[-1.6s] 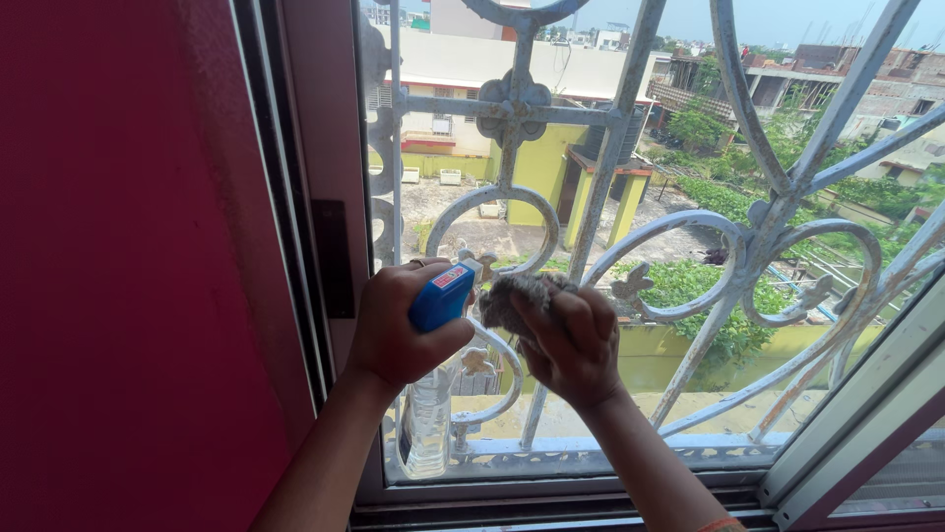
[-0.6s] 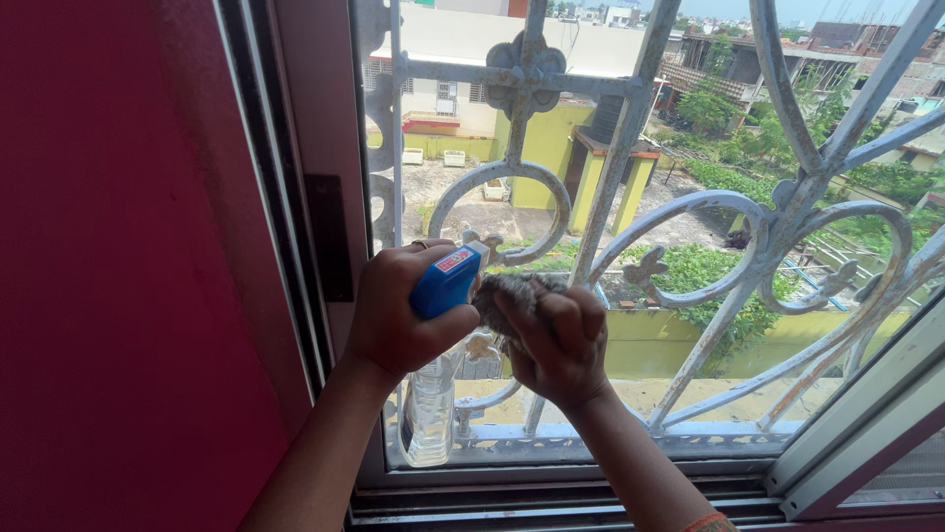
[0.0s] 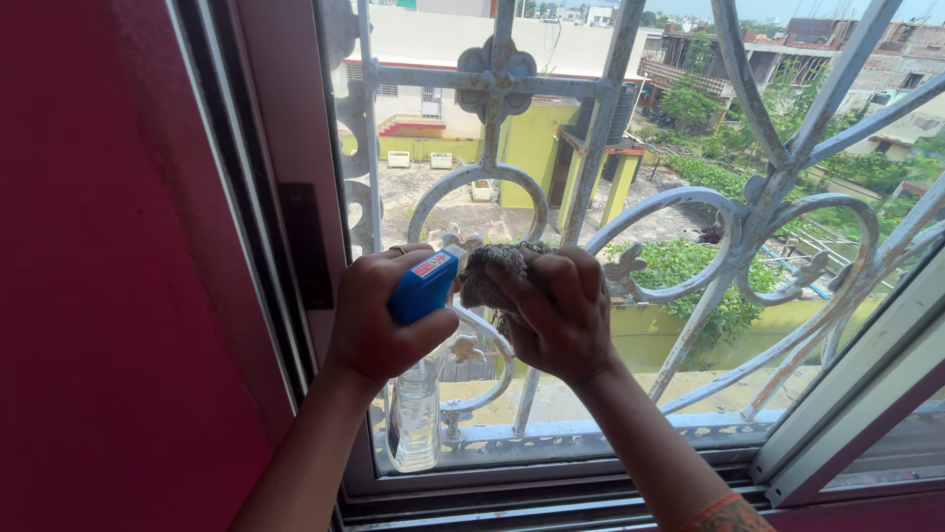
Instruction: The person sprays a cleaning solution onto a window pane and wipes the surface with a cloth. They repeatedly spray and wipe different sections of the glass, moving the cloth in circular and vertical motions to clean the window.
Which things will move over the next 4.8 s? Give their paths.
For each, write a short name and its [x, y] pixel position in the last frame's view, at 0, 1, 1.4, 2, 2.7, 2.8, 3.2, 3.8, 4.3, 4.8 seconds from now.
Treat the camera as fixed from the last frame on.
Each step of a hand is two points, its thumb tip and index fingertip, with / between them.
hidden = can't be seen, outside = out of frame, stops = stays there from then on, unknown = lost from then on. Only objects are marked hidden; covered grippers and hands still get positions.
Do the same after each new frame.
clear spray bottle with blue head: [416, 368] [426, 366] [423, 364] [415, 381] [394, 413] [395, 415] [393, 419] [393, 429] [388, 449] [388, 454]
gray cleaning cloth: [498, 273] [500, 263] [469, 358] [479, 284] [462, 382] [466, 391] [479, 291] [464, 362] [461, 411] [470, 353]
left hand: [447, 316]/[446, 288] [446, 313]/[445, 289] [446, 313]/[447, 282] [430, 333]/[433, 301] [419, 367]/[419, 332] [420, 365]/[420, 332] [422, 369]/[420, 338] [425, 375]/[420, 345] [423, 390]/[421, 354] [419, 401]/[416, 361]
right hand: [510, 298]/[493, 269] [510, 290]/[504, 254] [474, 368]/[466, 355] [481, 303]/[476, 276] [472, 388]/[461, 382] [477, 405]/[466, 397] [487, 311]/[473, 296] [468, 377]/[459, 372] [480, 422]/[458, 407] [468, 366]/[452, 359]

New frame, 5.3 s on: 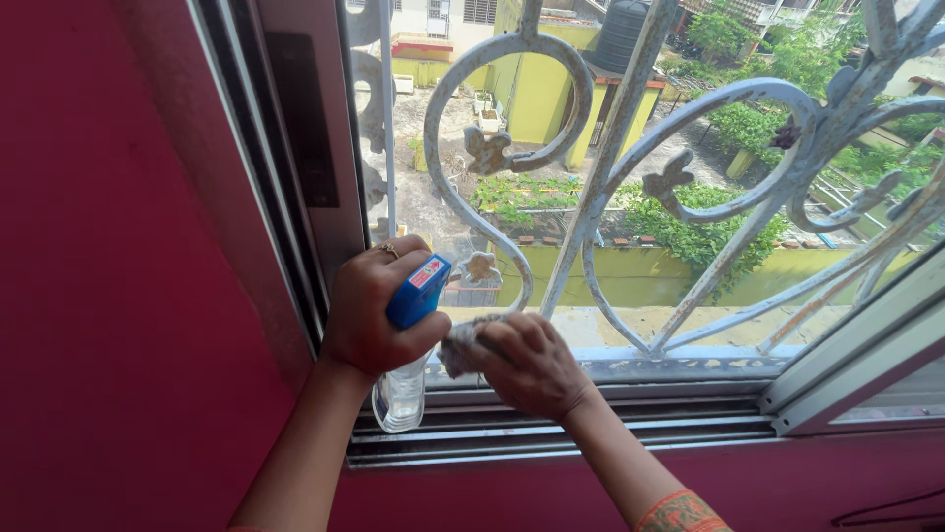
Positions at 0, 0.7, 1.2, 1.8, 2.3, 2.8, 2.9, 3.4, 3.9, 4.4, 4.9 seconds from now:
clear spray bottle with blue head: [403, 372] [404, 321] [397, 350] [403, 354] stops
gray cleaning cloth: [470, 346] [472, 305] [459, 362] [466, 327] [459, 368] [471, 272] [468, 280] [464, 370] [478, 273] [471, 303] [474, 375]
left hand: [441, 316]/[431, 279] [434, 324]/[430, 287] [423, 349]/[420, 316] stops
right hand: [486, 364]/[463, 341] [466, 321]/[460, 316] [471, 376]/[453, 366] [455, 340]/[449, 336] [468, 389]/[451, 376] [463, 290]/[459, 270] [460, 299]/[458, 282] [466, 385]/[454, 382] [483, 293]/[485, 276] [462, 319]/[448, 307] [471, 395]/[448, 386]

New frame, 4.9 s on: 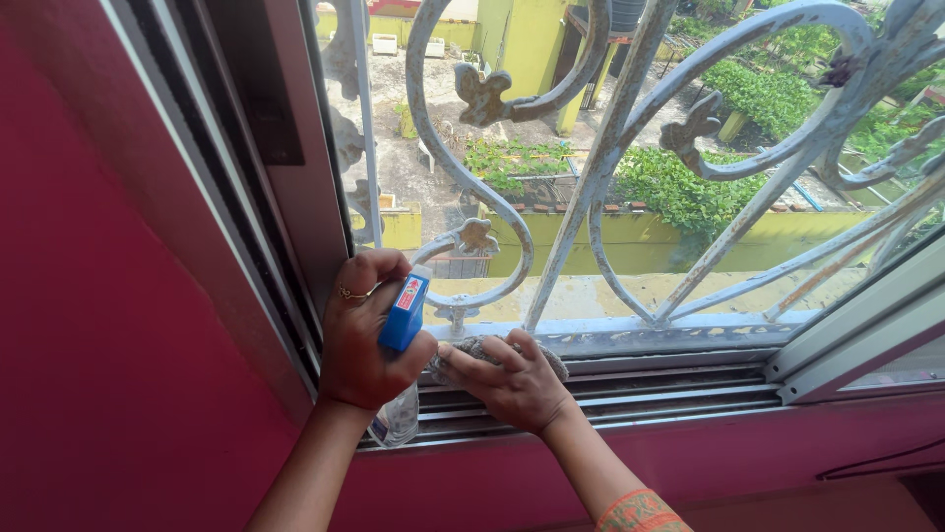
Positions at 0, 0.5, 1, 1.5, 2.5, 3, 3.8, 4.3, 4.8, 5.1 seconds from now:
clear spray bottle with blue head: [397, 337] [396, 336] [397, 335] [395, 337] [500, 58] outside outside outside outside hidden
gray cleaning cloth: [472, 355] [477, 250] [470, 338] [462, 358] outside hidden hidden hidden hidden hidden
left hand: [424, 331]/[411, 301] [421, 329]/[411, 302] [424, 328]/[411, 305] [425, 330]/[410, 292] outside unknown
right hand: [470, 376]/[445, 367] [471, 273]/[462, 260] [459, 353]/[440, 350] [474, 381]/[448, 373] outside unknown

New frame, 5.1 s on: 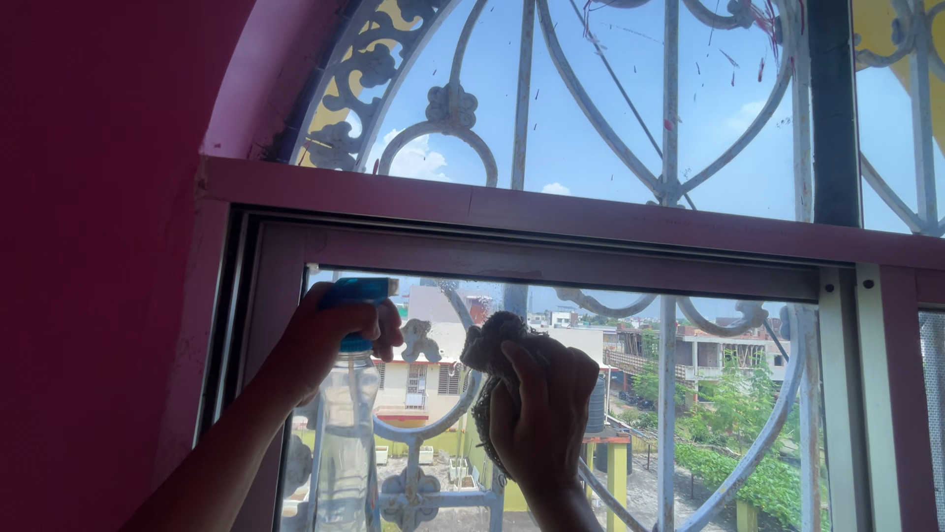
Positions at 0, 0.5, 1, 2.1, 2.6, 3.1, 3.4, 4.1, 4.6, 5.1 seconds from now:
clear spray bottle with blue head: [349, 409] [343, 395] [348, 409] [350, 418] [348, 421] [351, 431] [349, 434] [347, 446] [349, 448] [345, 465]
gray cleaning cloth: [495, 349] [433, 265] [431, 327] [437, 311] [459, 325] [447, 386] [462, 334] [457, 444] [456, 356] [473, 441]
left hand: [372, 323]/[377, 331] [358, 320]/[372, 322] [369, 328]/[374, 338] [373, 327]/[375, 338] [371, 329]/[373, 337] [362, 333]/[378, 335] [361, 340]/[376, 338] [365, 346]/[377, 339] [364, 352]/[376, 349] [361, 368]/[373, 364]
right hand: [508, 382]/[510, 342] [462, 281]/[449, 254] [464, 354]/[432, 323] [461, 340]/[437, 311] [479, 334]/[454, 328] [459, 407]/[443, 389] [481, 345]/[463, 333] [475, 450]/[456, 447] [475, 379]/[451, 356] [494, 441]/[471, 450]

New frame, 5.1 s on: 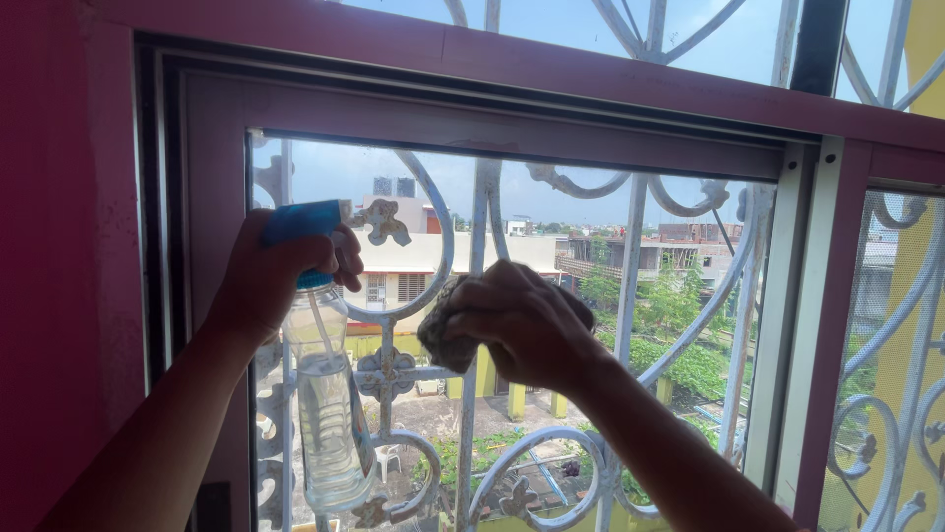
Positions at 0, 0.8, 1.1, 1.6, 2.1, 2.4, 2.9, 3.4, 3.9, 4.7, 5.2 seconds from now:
clear spray bottle with blue head: [320, 353] [318, 362] [317, 374] [316, 377] [321, 414] [320, 410] [323, 419] [323, 417] [324, 439] [324, 445] [320, 448]
gray cleaning cloth: [450, 327] [419, 335] [463, 345] [423, 290] [469, 364] [448, 285] [425, 396] [428, 289] [425, 421] [397, 401] [467, 328]
left hand: [328, 256]/[341, 253] [331, 262]/[342, 263] [331, 273]/[344, 272] [339, 282]/[345, 285] [335, 322]/[342, 317] [335, 324]/[341, 320] [336, 324]/[342, 328] [338, 326]/[341, 329] [342, 350]/[348, 351] [339, 358]/[346, 354] [337, 357]/[347, 350]
right hand: [471, 326]/[449, 334] [435, 350]/[413, 344] [466, 359]/[454, 360] [437, 309]/[409, 289] [475, 364]/[450, 375] [467, 299]/[442, 280] [443, 415]/[418, 399] [449, 317]/[420, 283] [445, 436]/[419, 424] [409, 416]/[388, 402] [486, 350]/[461, 335]

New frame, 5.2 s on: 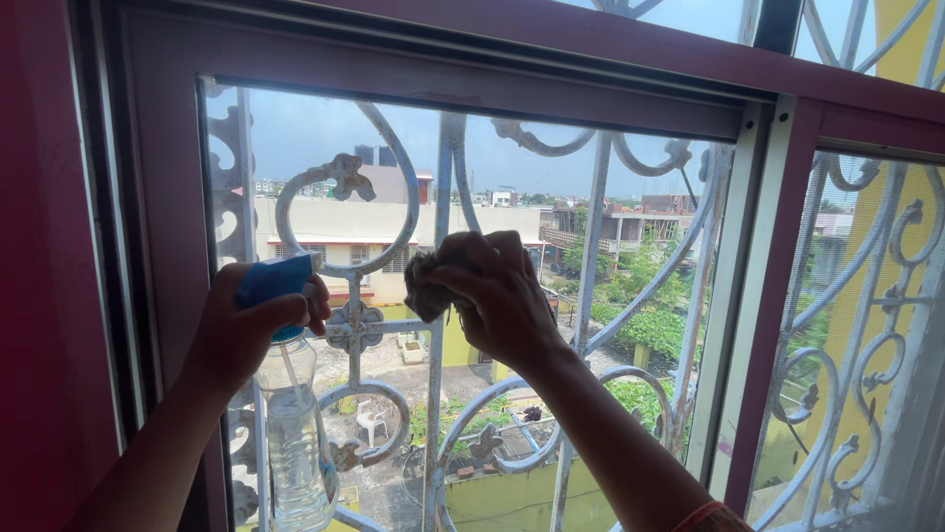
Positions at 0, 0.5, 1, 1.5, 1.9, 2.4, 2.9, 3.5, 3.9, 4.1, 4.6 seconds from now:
clear spray bottle with blue head: [289, 395] [292, 395] [291, 397] [290, 401] [291, 398] [296, 410] [294, 419] [296, 434] stops
gray cleaning cloth: [433, 282] [401, 373] [401, 271] [390, 382] [392, 285] [381, 396] [398, 287] [406, 366] [400, 283] [378, 391] [409, 285]
left hand: [303, 309]/[314, 303] [303, 314]/[313, 301] [306, 313]/[314, 308] [304, 317]/[312, 316] [310, 317]/[318, 311] [307, 329]/[317, 327] [309, 336]/[319, 329] [310, 354]/[320, 342] [312, 361]/[322, 344] stops
right hand: [452, 304]/[426, 288] [413, 391]/[397, 374] [428, 292]/[399, 262] [407, 395]/[386, 378] [422, 312]/[395, 272] [397, 413]/[378, 391] [426, 318]/[404, 261] [429, 388]/[406, 343] [405, 320]/[407, 261] [367, 426]/[375, 373] [407, 300]/[409, 273]

